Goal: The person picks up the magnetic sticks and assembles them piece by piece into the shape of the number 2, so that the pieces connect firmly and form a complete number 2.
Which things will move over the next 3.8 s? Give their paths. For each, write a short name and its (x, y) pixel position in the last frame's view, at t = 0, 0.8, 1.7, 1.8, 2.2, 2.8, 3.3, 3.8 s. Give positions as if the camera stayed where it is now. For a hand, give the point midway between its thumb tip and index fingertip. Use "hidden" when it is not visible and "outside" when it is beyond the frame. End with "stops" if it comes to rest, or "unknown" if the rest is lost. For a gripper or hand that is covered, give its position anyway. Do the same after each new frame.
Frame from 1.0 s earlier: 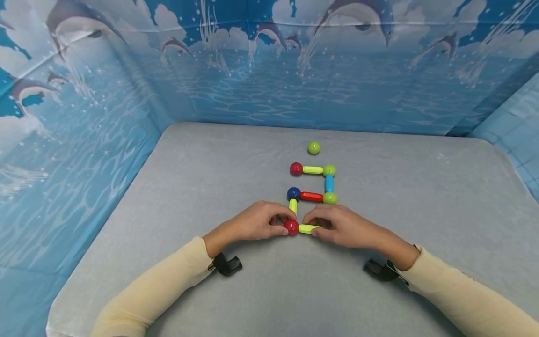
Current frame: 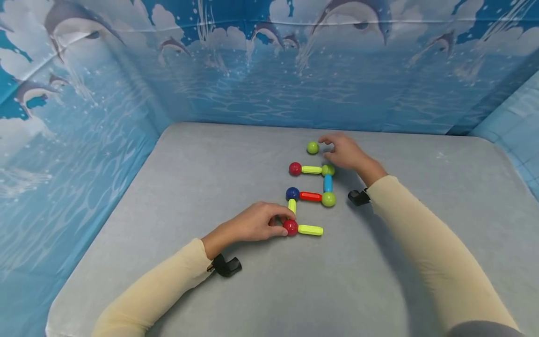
green magnetic ball: (312, 148) (312, 149) (322, 151) (325, 150) (348, 163) (350, 226) (337, 231) (333, 232)
right hand: (329, 148) (320, 150) (326, 152) (330, 152) (352, 167) (356, 228) (343, 233) (338, 234)

